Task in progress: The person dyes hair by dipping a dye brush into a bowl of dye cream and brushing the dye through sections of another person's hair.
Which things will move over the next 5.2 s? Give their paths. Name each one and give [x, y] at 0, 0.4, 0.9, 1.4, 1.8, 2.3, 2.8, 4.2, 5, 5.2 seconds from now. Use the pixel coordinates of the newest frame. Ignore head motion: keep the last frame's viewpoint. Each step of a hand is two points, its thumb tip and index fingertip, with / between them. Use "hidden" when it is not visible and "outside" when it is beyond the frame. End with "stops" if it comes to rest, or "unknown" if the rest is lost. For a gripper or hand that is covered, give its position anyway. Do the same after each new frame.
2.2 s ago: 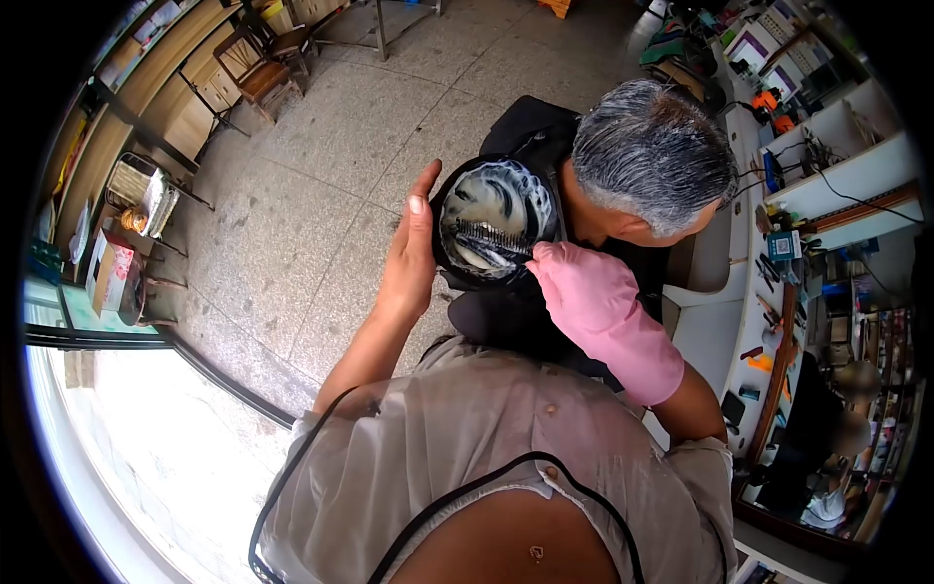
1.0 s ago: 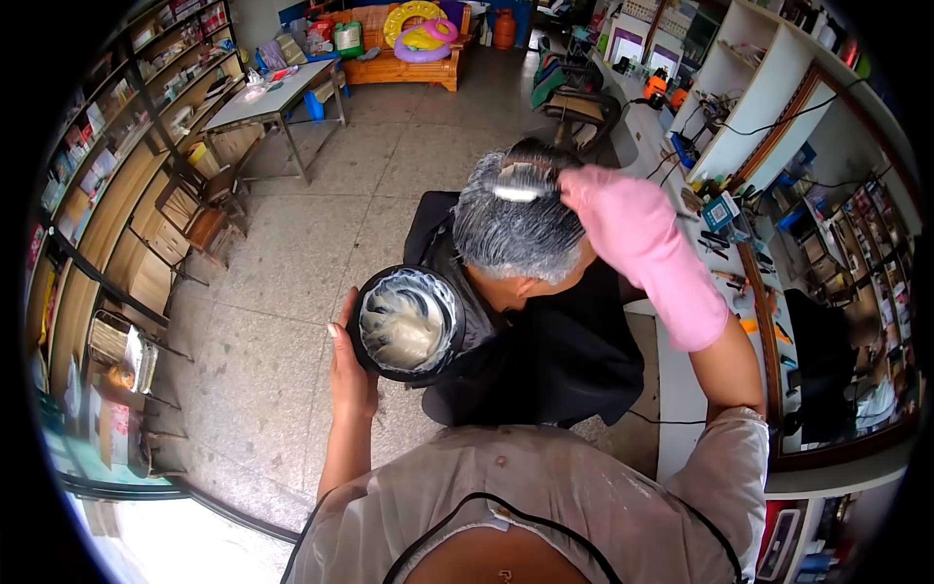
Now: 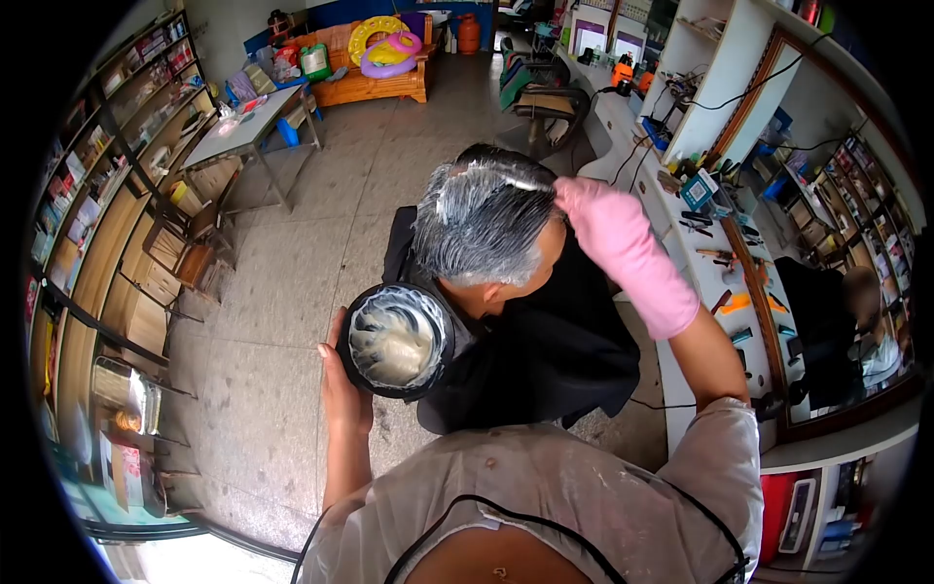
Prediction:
black dye brush: [528, 184] [532, 212] [560, 204] [545, 210] [507, 232] [593, 212] [515, 225] [526, 180] [436, 237] [456, 199]
right hand: [560, 196]/[560, 182] [572, 224]/[567, 211] [581, 233]/[578, 220] [567, 242]/[565, 238] [537, 265]/[539, 236] [593, 242]/[589, 236] [526, 258]/[517, 258] [551, 225]/[549, 200] [479, 237]/[477, 225] [504, 229]/[490, 208]

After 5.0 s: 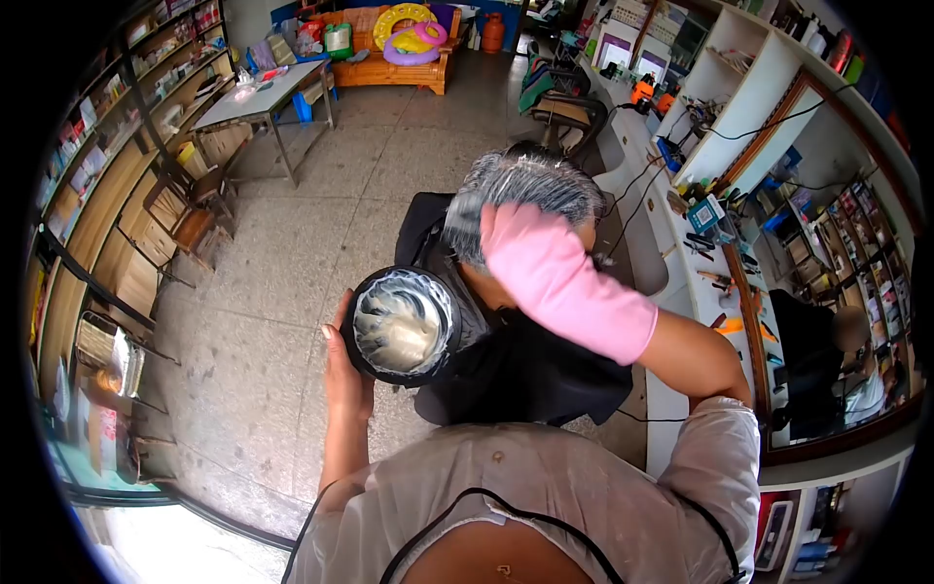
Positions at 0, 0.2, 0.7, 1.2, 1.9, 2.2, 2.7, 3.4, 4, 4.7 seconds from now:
black bowl of dye cream: [401, 326] [397, 327] [403, 326] [406, 326] [409, 325] [410, 325] [404, 324] [400, 326] [387, 336] [388, 342]
black dye brush: [470, 222] [496, 187] [520, 194] [587, 199] [560, 218] [565, 217] [608, 224] [604, 190] [479, 275] [492, 272]
left hand: [321, 323]/[354, 292] [317, 329]/[349, 299] [321, 321]/[358, 294] [324, 319]/[357, 293] [324, 317]/[366, 297] [326, 317]/[368, 297] [324, 317]/[365, 298] [321, 321]/[355, 298] [312, 330]/[347, 308] [317, 334]/[352, 317]
right hand: [513, 227]/[512, 216] [541, 222]/[529, 200] [570, 219]/[553, 187] [609, 235]/[602, 209] [585, 261]/[582, 236] [578, 249]/[578, 262] [609, 255]/[604, 246] [607, 229]/[608, 224] [526, 289]/[526, 284] [530, 286]/[530, 274]

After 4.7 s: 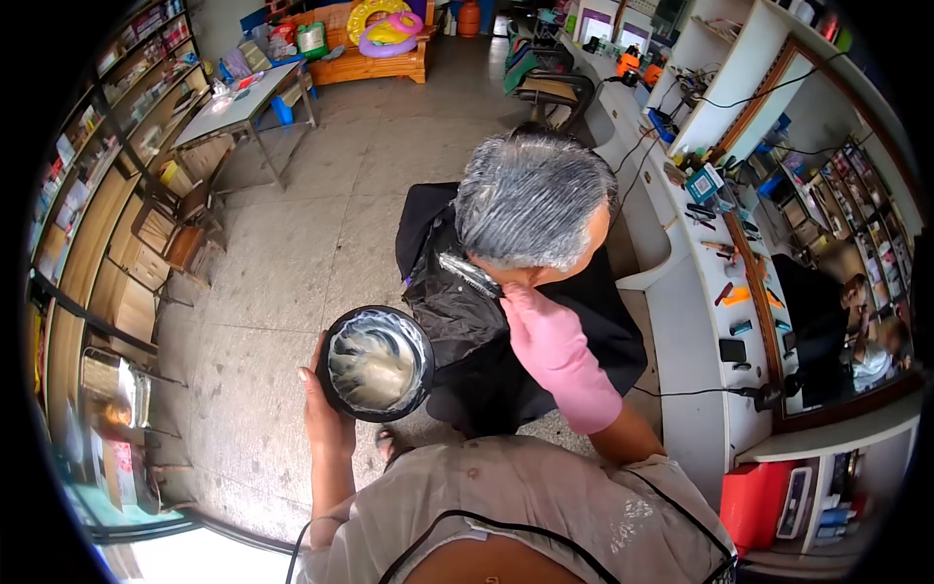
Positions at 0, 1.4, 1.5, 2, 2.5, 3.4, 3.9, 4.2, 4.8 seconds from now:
black bowl of dye cream: [375, 364] [300, 249] [314, 233] [414, 195] [432, 159] [450, 179] stops
black dye brush: [479, 279] [494, 227] [511, 210] [621, 193] [606, 164] [508, 236] [535, 199] [608, 176] [506, 251]
left hand: [298, 366]/[334, 340] [252, 229]/[284, 229] [266, 212]/[298, 213] [381, 151]/[413, 168] [414, 118]/[439, 140] [445, 129]/[464, 157] [442, 131]/[460, 157] [443, 131]/[463, 156] [449, 130]/[470, 157]
right hand: [523, 291]/[522, 278] [498, 263]/[499, 248] [512, 245]/[517, 227] [619, 221]/[627, 214] [607, 174]/[616, 187] [489, 259]/[505, 258] [523, 225]/[533, 210] [592, 193]/[610, 192] [495, 266]/[507, 266]

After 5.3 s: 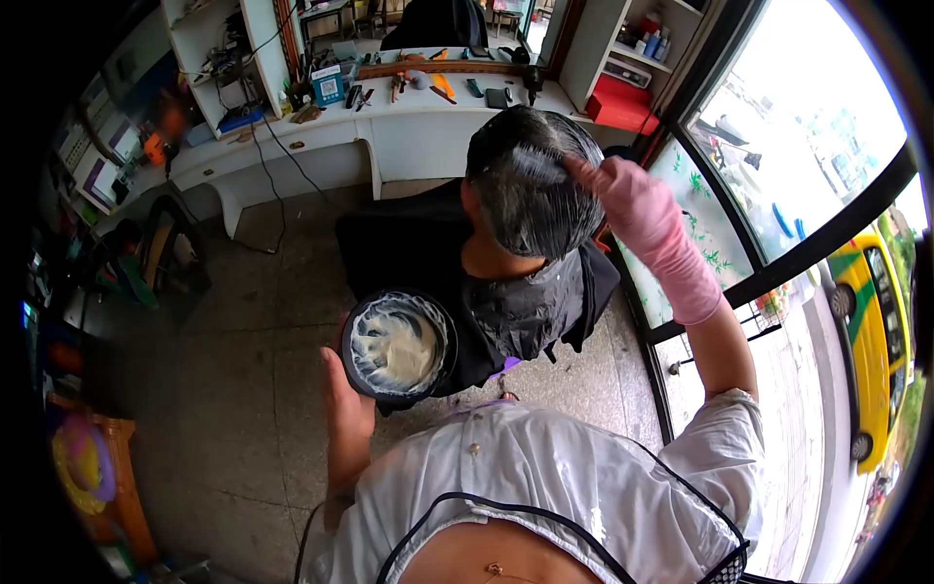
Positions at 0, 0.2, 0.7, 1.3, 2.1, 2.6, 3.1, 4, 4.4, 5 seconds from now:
black bowl of dye cream: [398, 346] [393, 347] [401, 344] [438, 324] [448, 312] [413, 304] [396, 304] [378, 299] [386, 296] [383, 284]
black dye brush: [549, 164] [552, 218] [563, 150] [580, 187] [559, 159] [525, 176] [522, 219] [534, 204] [532, 197] [550, 186]
left hand: [317, 349]/[354, 322] [318, 353]/[351, 325] [324, 350]/[357, 318] [353, 334]/[393, 304] [364, 310]/[395, 282] [330, 285]/[370, 263] [322, 276]/[370, 261] [321, 273]/[362, 266] [322, 265]/[364, 257] [315, 249]/[361, 239]
right hand: [602, 184]/[585, 157] [590, 231]/[581, 194] [618, 169]/[607, 149] [622, 187]/[609, 167] [604, 184]/[594, 165] [578, 189]/[547, 171] [551, 223]/[534, 210] [581, 214]/[549, 191] [592, 234]/[555, 195] [596, 229]/[562, 189]

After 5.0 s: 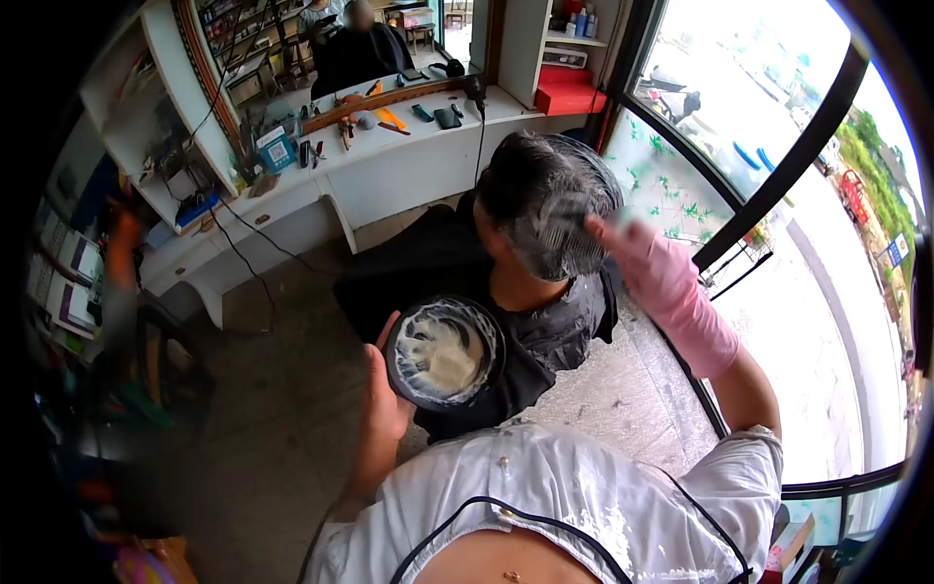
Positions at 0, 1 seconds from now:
black bowl of dye cream: [444, 353] [480, 320]
black dye brush: [578, 216] [647, 189]
left hand: [364, 343]/[401, 315] [393, 299]/[451, 281]
right hand: [628, 245]/[593, 218] [670, 217]/[664, 209]

